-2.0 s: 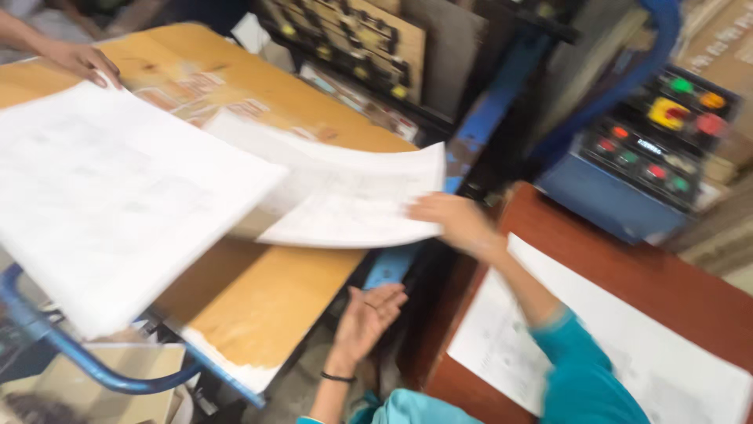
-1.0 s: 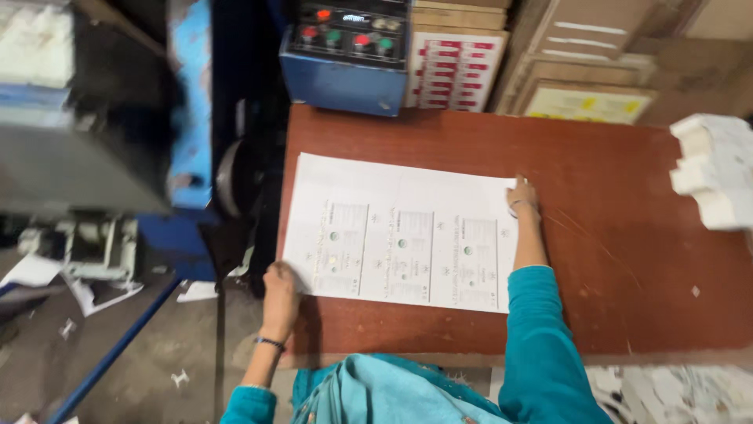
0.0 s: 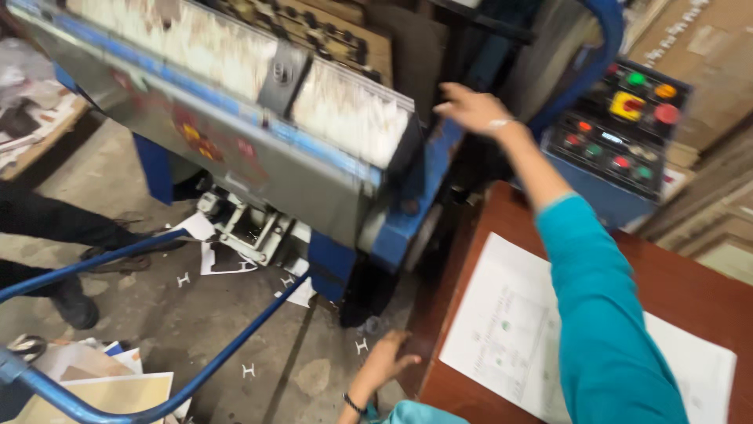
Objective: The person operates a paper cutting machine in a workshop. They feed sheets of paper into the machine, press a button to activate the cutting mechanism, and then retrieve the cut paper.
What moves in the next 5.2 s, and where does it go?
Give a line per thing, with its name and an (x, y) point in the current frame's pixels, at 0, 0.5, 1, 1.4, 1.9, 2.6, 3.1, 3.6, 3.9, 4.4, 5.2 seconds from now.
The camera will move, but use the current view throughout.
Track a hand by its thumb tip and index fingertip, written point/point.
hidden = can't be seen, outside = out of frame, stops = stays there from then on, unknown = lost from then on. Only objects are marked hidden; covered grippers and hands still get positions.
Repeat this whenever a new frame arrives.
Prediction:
white printed paper sheet: hidden (301, 218) (615, 389) (651, 386) (627, 382) (588, 342) (588, 342) hidden hidden hidden hidden
white printed paper sheet: hidden (82, 241) (82, 241) hidden hidden (269, 77) (378, 262) (580, 364) (595, 374) (593, 365) (573, 306)
white printed paper sheet: hidden hidden hidden hidden hidden hidden (169, 194) (169, 194) hidden hidden (223, 96)
left hand: (419, 358)/(410, 332) (348, 317)/(369, 309) (457, 341)/(446, 328) (453, 399)/(442, 333) (435, 363)/(434, 340) (426, 362)/(412, 331) (334, 319)/(362, 304) (437, 339)/(442, 336) (435, 368)/(417, 326) (434, 357)/(438, 337) (387, 328)/(378, 316)
right hand: (445, 115)/(447, 94) (423, 243)/(398, 235) outside (686, 360)/(724, 334) (692, 345)/(707, 326) (359, 129)/(358, 97) (511, 282)/(497, 273) outside (711, 387)/(739, 369) (680, 349)/(704, 326) (301, 143)/(291, 129)

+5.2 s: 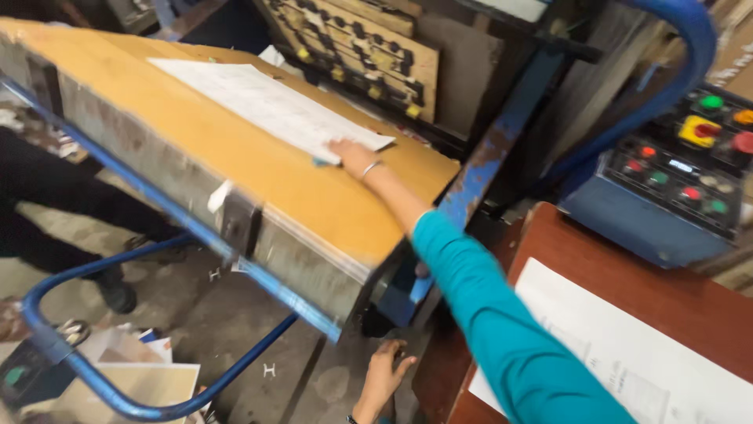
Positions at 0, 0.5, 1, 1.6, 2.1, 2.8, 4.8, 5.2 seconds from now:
white printed paper sheet: (271, 108) (545, 363) outside outside (653, 408) (653, 408) hidden hidden
white printed paper sheet: hidden (249, 192) (249, 192) hidden hidden (389, 248) (632, 409) (632, 409)
left hand: (414, 358)/(404, 344) (372, 340)/(402, 335) (495, 403)/(482, 360) (465, 399)/(469, 370) (478, 398)/(466, 352) (370, 336)/(394, 332) unknown
right hand: (339, 157)/(330, 142) (697, 410)/(685, 405) outside outside (612, 234)/(606, 221) (496, 270)/(473, 264) (619, 390)/(630, 354) (620, 388)/(629, 353)

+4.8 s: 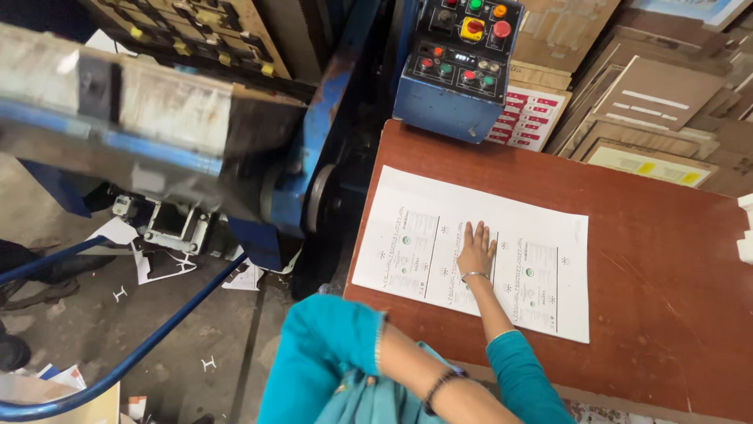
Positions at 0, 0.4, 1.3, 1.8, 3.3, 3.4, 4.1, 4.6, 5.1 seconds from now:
white printed paper sheet: hidden hidden hidden hidden (468, 238) (482, 255) (480, 255) (469, 219) (469, 219)
white printed paper sheet: hidden hidden hidden hidden (175, 130) (175, 130) hidden hidden (23, 35)
right hand: (468, 250)/(469, 220) (467, 248)/(468, 218) (457, 247)/(459, 221) (456, 249)/(458, 225) (588, 255)/(582, 252) (598, 279)/(591, 273) (580, 225)/(575, 217) (508, 172)/(505, 162) (198, 112)/(180, 93)

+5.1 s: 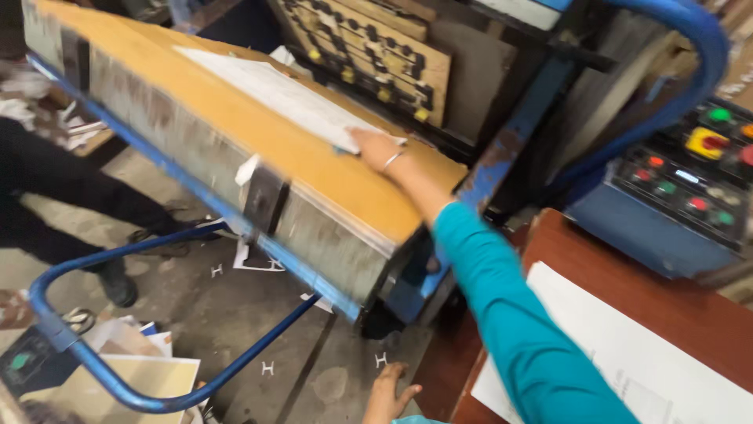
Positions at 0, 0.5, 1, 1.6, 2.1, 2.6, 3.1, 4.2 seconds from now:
white printed paper sheet: (282, 100) (615, 395) outside outside (654, 404) (654, 404) (654, 404) hidden
white printed paper sheet: hidden (259, 204) (259, 204) hidden hidden (274, 137) outside outside
left hand: (420, 390)/(407, 368) (381, 351)/(413, 347) outside/(482, 371) (469, 411)/(473, 384) (487, 418)/(468, 370) (429, 376)/(423, 361) (442, 358)/(454, 353) (484, 412)/(489, 382)
right hand: (363, 163)/(354, 142) outside outside outside (649, 254)/(637, 246) (347, 191)/(327, 182) outside (742, 419)/outside

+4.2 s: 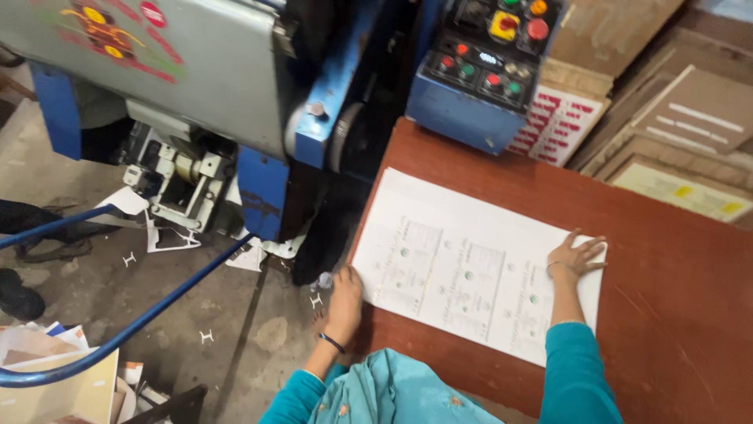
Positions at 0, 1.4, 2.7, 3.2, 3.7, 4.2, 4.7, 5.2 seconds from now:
white printed paper sheet: (476, 269) (536, 341) hidden hidden hidden hidden hidden hidden
white printed paper sheet: hidden (452, 250) (452, 231) (452, 231) (452, 231) hidden hidden hidden
white printed paper sheet: hidden (112, 131) hidden (109, 12) (342, 194) (489, 268) (479, 260) (482, 232)
white printed paper sheet: hidden hidden hidden hidden (47, 158) (47, 158) (54, 110) (61, 59)
left hand: (350, 292)/(350, 266) (324, 240)/(342, 245) (374, 300)/(376, 308) (322, 274)/(332, 274) (239, 264)/(279, 252) (379, 278)/(361, 249) (352, 286)/(356, 262) (376, 302)/(362, 256)
right hand: (557, 242)/(577, 219) (613, 293)/(603, 294) (425, 136)/(419, 129) (237, 76)/(220, 51) (481, 194)/(473, 190) (624, 326)/(621, 317) (587, 243)/(588, 229) (501, 198)/(501, 179)

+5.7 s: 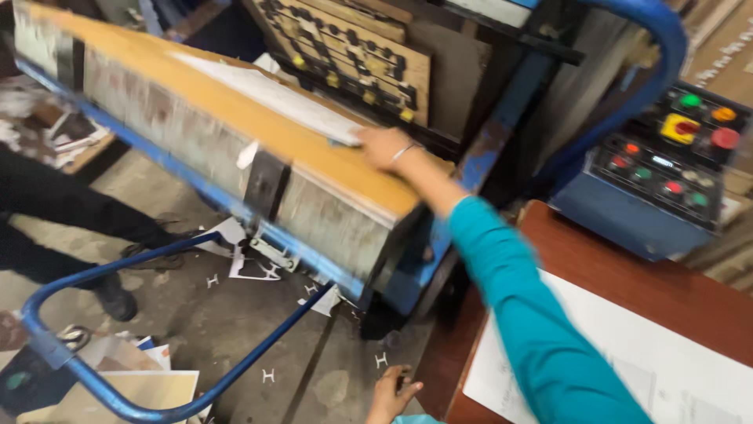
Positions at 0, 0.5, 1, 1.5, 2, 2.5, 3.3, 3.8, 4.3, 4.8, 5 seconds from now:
white printed paper sheet: (277, 100) (511, 349) outside outside (662, 402) (662, 402) hidden hidden hidden hidden hidden
white printed paper sheet: hidden (240, 208) (240, 208) (256, 173) (271, 138) (287, 102) outside (641, 423) (620, 389) stops
white printed paper sheet: hidden hidden hidden hidden hidden hidden (337, 200) hidden hidden hidden (308, 104)
left hand: (422, 384)/(409, 365) (384, 358)/(391, 344) (496, 384)/(477, 350) (464, 407)/(469, 378) outside/(473, 368) (437, 385)/(427, 363) (497, 376)/(487, 365) (485, 418)/(489, 376) (487, 412)/(486, 374) (457, 390)/(442, 362) (446, 376)/(435, 354)
right hand: (367, 153)/(355, 131) (663, 362)/(650, 352) outside (751, 419)/(751, 401) (668, 340)/(663, 325) (370, 159)/(360, 133) outside outside (688, 383)/(713, 358) (511, 146)/(516, 125) (370, 160)/(362, 142)

